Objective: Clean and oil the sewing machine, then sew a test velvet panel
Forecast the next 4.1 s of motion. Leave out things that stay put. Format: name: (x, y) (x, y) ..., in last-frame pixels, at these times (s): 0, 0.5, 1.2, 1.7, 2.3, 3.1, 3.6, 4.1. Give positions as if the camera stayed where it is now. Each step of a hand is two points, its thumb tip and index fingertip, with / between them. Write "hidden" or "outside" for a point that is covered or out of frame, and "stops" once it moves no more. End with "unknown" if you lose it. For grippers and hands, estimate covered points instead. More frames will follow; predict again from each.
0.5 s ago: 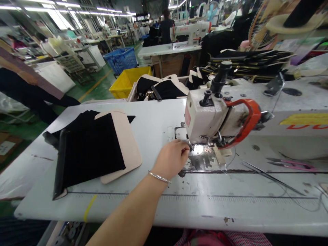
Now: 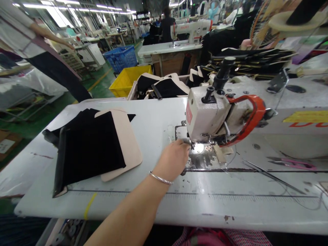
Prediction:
long metal tweezers: (273, 178) (273, 178) (273, 178) (273, 178) (320, 179) hidden hidden hidden
left hand: (188, 150)/(191, 154) (209, 170)/(213, 174) (197, 158)/(198, 163) (180, 140)/(182, 140) (170, 136)/(167, 129) (136, 185)/(151, 171) (149, 218)/(156, 189) unknown

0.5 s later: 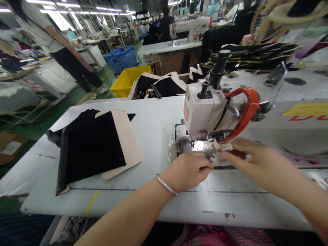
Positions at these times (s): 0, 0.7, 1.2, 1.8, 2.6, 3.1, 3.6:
long metal tweezers: (277, 174) (277, 174) (277, 174) (324, 175) hidden hidden hidden
left hand: (209, 168)/(214, 171) (197, 156)/(198, 160) (180, 138)/(181, 138) (170, 134)/(167, 127) (135, 182)/(151, 169) (149, 215)/(156, 187) unknown
right hand: (216, 152)/(217, 150) (202, 163)/(199, 162) (199, 158)/(193, 149) (316, 177)/(311, 174) (224, 177)/(225, 155) (214, 220)/(210, 186) outside

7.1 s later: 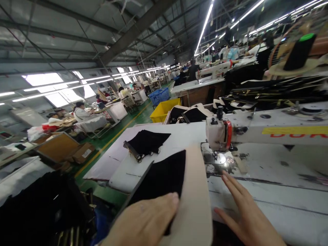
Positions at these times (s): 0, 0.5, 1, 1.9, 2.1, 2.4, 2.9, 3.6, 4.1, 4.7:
black velvet panel with beige backing: (177, 188) (208, 203) (212, 191) (213, 187) (213, 184) (213, 181) (213, 182) (215, 185) stops
right hand: (222, 206)/(221, 182) (248, 230)/(227, 205) (248, 224)/(231, 196) (253, 245)/(233, 210) (254, 229)/(233, 200) (257, 220)/(234, 194) (258, 226)/(236, 199) (260, 220)/(236, 195) (260, 221)/(236, 195) (239, 152)/(240, 151)

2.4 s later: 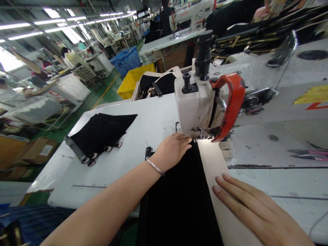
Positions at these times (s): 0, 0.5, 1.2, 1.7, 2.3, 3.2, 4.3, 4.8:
pink thread snips: (311, 154) (311, 154) (311, 154) (311, 154) (311, 154) hidden (207, 160) (290, 142)
left hand: (193, 146)/(194, 142) (192, 148)/(195, 144) (192, 148)/(195, 147) (192, 148)/(195, 147) (191, 147)/(194, 146) (196, 156)/(193, 156) (184, 140)/(188, 139) (169, 138)/(176, 130)
right hand: (242, 222)/(216, 192) (240, 223)/(217, 196) (244, 219)/(218, 193) (244, 220)/(219, 193) (224, 133)/(224, 130) unknown

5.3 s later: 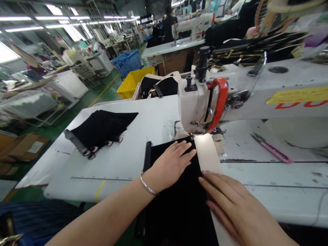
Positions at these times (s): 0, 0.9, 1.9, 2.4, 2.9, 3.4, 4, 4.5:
black velvet panel with beige backing: (184, 186) (183, 176) (180, 157) (178, 144) (177, 132) (174, 123) (174, 117) (172, 117)
left hand: (191, 164)/(197, 153) (191, 171)/(199, 162) (190, 194)/(199, 189) (187, 174)/(196, 172) (185, 158)/(194, 156) (185, 145)/(191, 144) (184, 137)/(190, 138) (184, 139)/(191, 139)
right hand: (210, 204)/(200, 182) (213, 201)/(203, 186) (212, 198)/(202, 183) (208, 183)/(199, 168) (203, 167)/(196, 155) (201, 162)/(194, 150) (200, 155)/(194, 144) (200, 156)/(193, 145)

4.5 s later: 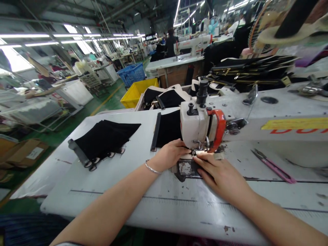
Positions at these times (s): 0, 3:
black velvet panel with beige backing: (174, 130) (72, 211)
left hand: (185, 152)/(192, 152) outside
right hand: (201, 171)/(194, 159) outside/(74, 245)

